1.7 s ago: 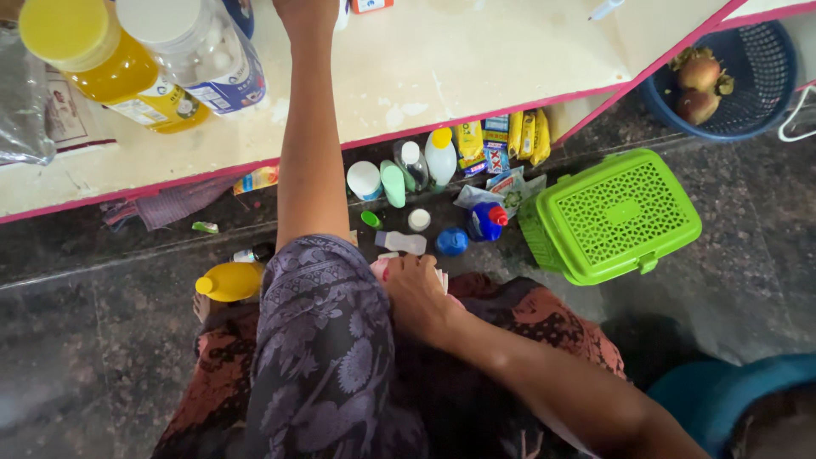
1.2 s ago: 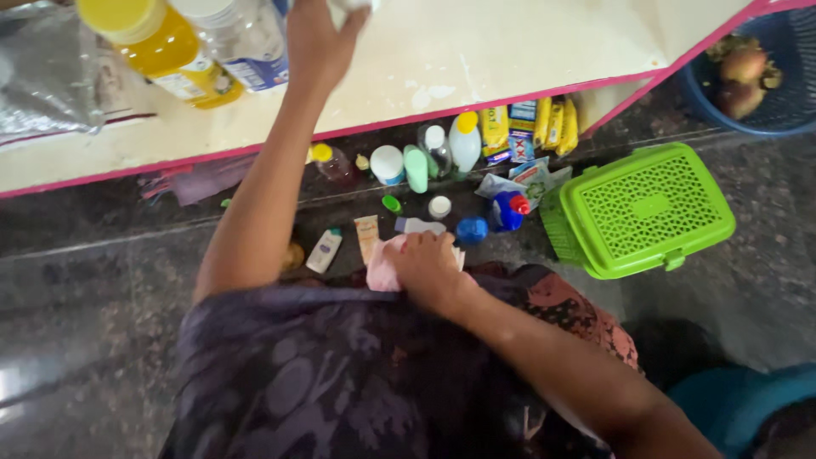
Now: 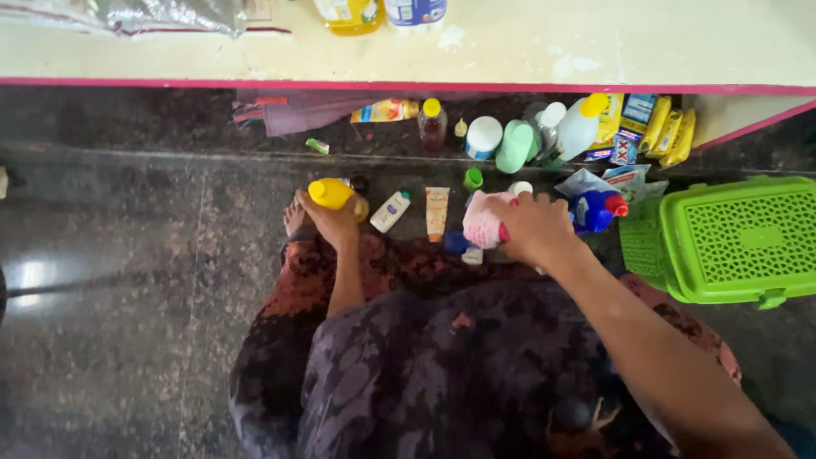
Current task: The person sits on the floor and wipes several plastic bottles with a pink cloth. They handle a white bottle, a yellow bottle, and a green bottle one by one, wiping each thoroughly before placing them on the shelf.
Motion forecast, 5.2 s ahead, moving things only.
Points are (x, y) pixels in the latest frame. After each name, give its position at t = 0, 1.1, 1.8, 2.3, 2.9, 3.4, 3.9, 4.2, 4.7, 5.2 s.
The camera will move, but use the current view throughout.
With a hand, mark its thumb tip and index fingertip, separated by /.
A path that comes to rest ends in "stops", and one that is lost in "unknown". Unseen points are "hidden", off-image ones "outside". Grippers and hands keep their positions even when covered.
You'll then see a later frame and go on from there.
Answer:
pink cloth: (486, 219) (484, 229) (520, 205) (519, 112) (571, 91) (421, 227) (428, 255) (468, 267) (484, 253) (471, 204)
tall yellow bottle: (337, 196) (417, 184) (410, 193) (404, 147) (494, 189) (464, 174) (418, 178) (403, 196) (454, 196) (445, 213)
left hand: (356, 198)/(300, 190) (399, 194)/(397, 164) (401, 215)/(405, 178) (411, 203)/(369, 145) (462, 219)/(487, 185) (433, 187)/(475, 191) (385, 190)/(443, 176) (358, 193)/(425, 179) (432, 211)/(454, 185) (398, 197)/(437, 178)
right hand: (504, 248)/(489, 200) (507, 256)/(483, 210) (536, 230)/(525, 185) (489, 132)/(531, 55) (549, 113)/(547, 60) (416, 275)/(406, 238) (421, 301)/(419, 263) (454, 298)/(471, 227) (458, 281)/(490, 223) (454, 243)/(486, 170)

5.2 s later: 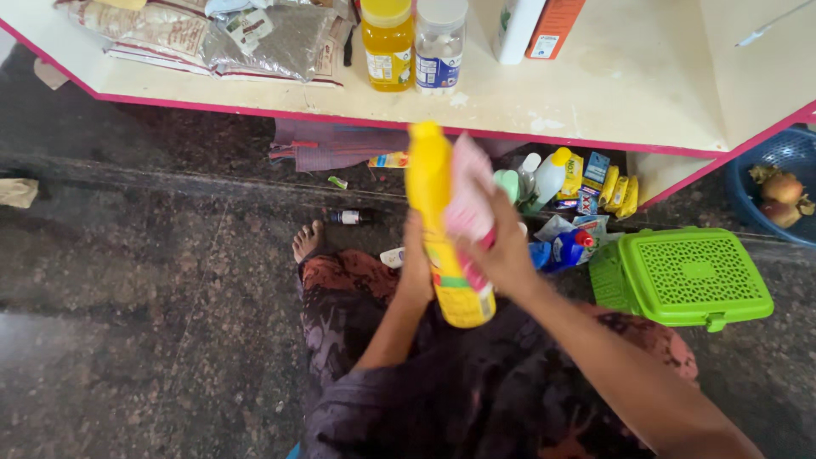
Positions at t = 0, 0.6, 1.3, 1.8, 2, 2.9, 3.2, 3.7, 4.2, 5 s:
pink cloth: (471, 204) (474, 244) (485, 214) (475, 276) (476, 245) (433, 242) (506, 170) (473, 291) (492, 193) (489, 195)
tall yellow bottle: (446, 224) (441, 211) (455, 233) (422, 218) (444, 215) (425, 210) (471, 240) (416, 212) (459, 239) (461, 243)
left hand: (411, 211)/(440, 201) (436, 217)/(437, 209) (441, 228)/(454, 223) (388, 211)/(427, 204) (434, 214)/(433, 212) (393, 216)/(427, 210) (458, 245)/(461, 227) (390, 208)/(418, 200) (449, 231)/(458, 221) (438, 227)/(461, 227)
right hand: (457, 235)/(481, 179) (454, 272)/(475, 210) (469, 239)/(494, 187) (460, 257)/(451, 234) (462, 257)/(479, 210) (422, 284)/(424, 232) (493, 178)/(501, 145) (463, 249)/(440, 248) (477, 196)/(493, 160) (476, 207)/(491, 168)

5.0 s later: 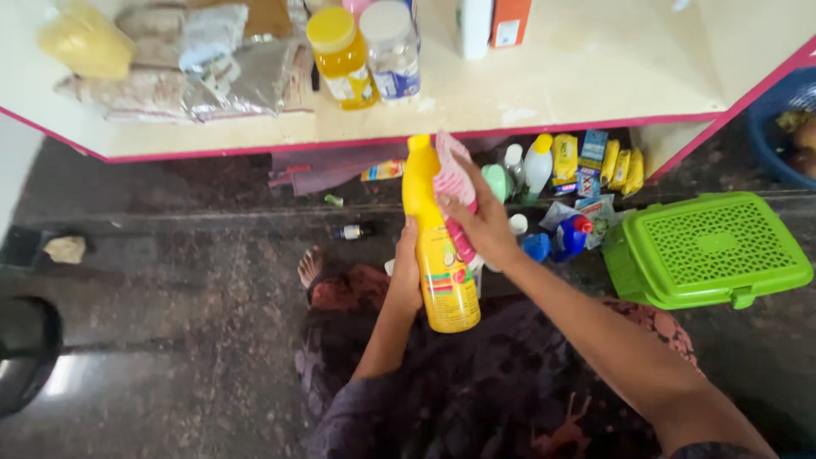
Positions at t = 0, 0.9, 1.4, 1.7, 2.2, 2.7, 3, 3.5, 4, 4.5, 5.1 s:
pink cloth: (454, 185) (489, 161) (461, 148) (486, 157) (472, 198) (515, 122) (535, 130) (451, 207) (464, 182) (495, 146) (439, 220)
tall yellow bottle: (439, 235) (446, 148) (450, 177) (450, 171) (426, 164) (469, 199) (490, 210) (385, 157) (431, 189) (447, 206) (370, 173)
left hand: (410, 222)/(439, 217) (450, 172)/(440, 146) (434, 188)/(448, 174) (431, 180)/(446, 171) (396, 168)/(417, 161) (459, 200)/(467, 192) (462, 201)/(502, 210) (370, 178)/(388, 163) (431, 187)/(431, 178) (436, 207)/(449, 199) (376, 188)/(366, 170)
right hand: (440, 200)/(455, 155) (469, 164)/(484, 112) (445, 192)/(479, 125) (478, 179)/(494, 135) (452, 204)/(459, 157) (505, 127)/(514, 93) (559, 105)/(510, 99) (437, 206)/(440, 173) (452, 188)/(472, 144) (485, 160)/(501, 112) (421, 221)/(421, 180)

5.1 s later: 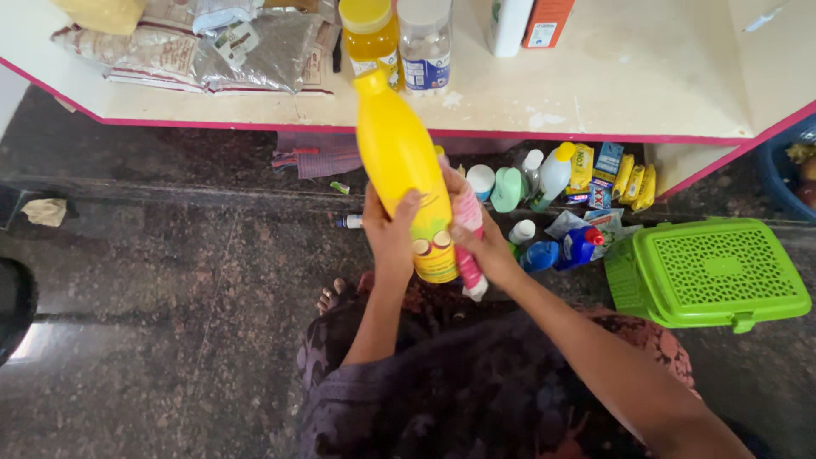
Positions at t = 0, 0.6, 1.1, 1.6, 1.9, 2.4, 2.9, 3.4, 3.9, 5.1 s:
pink cloth: (467, 227) (474, 208) (547, 187) (524, 159) (557, 144) (474, 254) (489, 197) (545, 177) (552, 189) (541, 136)
tall yellow bottle: (404, 176) (415, 160) (507, 195) (490, 190) (505, 205) (408, 164) (450, 188) (460, 183) (512, 240) (501, 198)
left hand: (410, 191)/(399, 172) (433, 185)/(421, 169) (479, 222)/(496, 212) (489, 220)/(485, 200) (491, 229)/(496, 214) (379, 188)/(419, 171) (459, 212)/(456, 197) (458, 215)/(461, 191) (494, 256)/(507, 241) (502, 219)/(454, 170)
right hand: (451, 227)/(451, 187) (464, 224)/(468, 187) (571, 138)/(526, 119) (496, 192)/(528, 136) (546, 145)/(561, 108) (468, 223)/(456, 192) (470, 217)/(493, 160) (592, 148)/(541, 130) (582, 154)/(538, 143) (518, 137)/(546, 108)

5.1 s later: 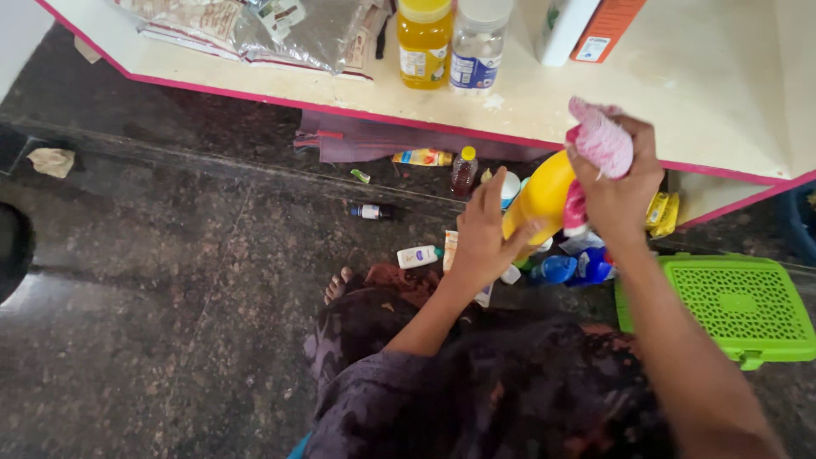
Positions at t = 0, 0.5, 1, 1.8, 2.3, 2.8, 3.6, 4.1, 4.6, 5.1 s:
pink cloth: (597, 147) (578, 99) (566, 68) (514, 83) (513, 77) (518, 80) (617, 202) (616, 186) (609, 190) (609, 190)
tall yellow bottle: (544, 204) (535, 125) (528, 70) hidden hidden hidden hidden hidden hidden hidden
translucent green bottle with yellow cap: (576, 240) (576, 240) (576, 240) (576, 240) (576, 240) (576, 240) (576, 240) (576, 185) (576, 190) (579, 194)
left hand: (541, 225)/(499, 169) (501, 205)/(493, 190) (500, 211)/(500, 201) (514, 225)/(515, 212) (523, 234)/(525, 227) (526, 237)/(526, 229) (490, 193)/(492, 189) (467, 184)/(471, 180) (486, 197)/(490, 197) (490, 200)/(493, 201)

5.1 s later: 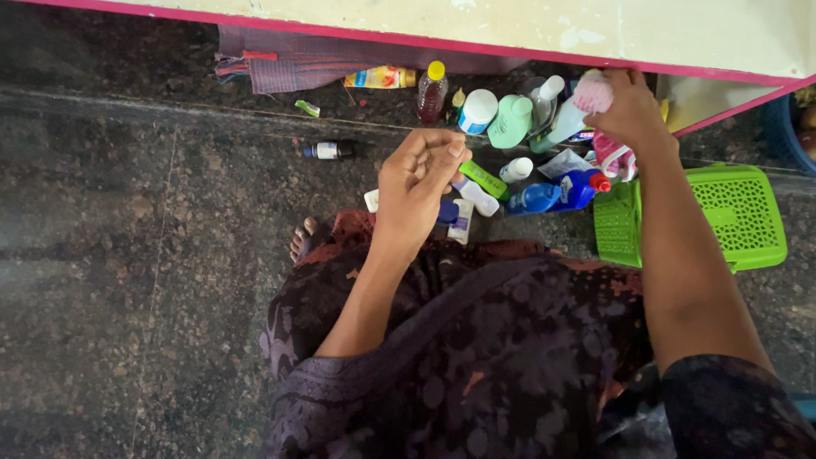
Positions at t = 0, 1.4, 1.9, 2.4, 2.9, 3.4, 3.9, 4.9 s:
pink cloth: (595, 105) (641, 116) (609, 119) (470, 159) (440, 225) (515, 149) (492, 187) (458, 213)
translucent green bottle with yellow cap: (567, 121) (577, 149) (482, 170) (475, 191) (449, 157) (467, 195) (454, 177) (421, 168)
left hand: (458, 144)/(462, 141) (534, 221)/(504, 134) (483, 165)/(490, 134) (428, 149)/(482, 147) (394, 140)/(469, 148) (463, 170)/(473, 160) (414, 145)/(429, 132) (381, 147)/(403, 138)
right hand: (585, 122)/(605, 71) (621, 118)/(651, 85) (573, 115)/(644, 53) (450, 200)/(457, 148) (421, 266)/(421, 218) (502, 169)/(530, 110) (476, 205)/(503, 139) (447, 241)/(469, 176)

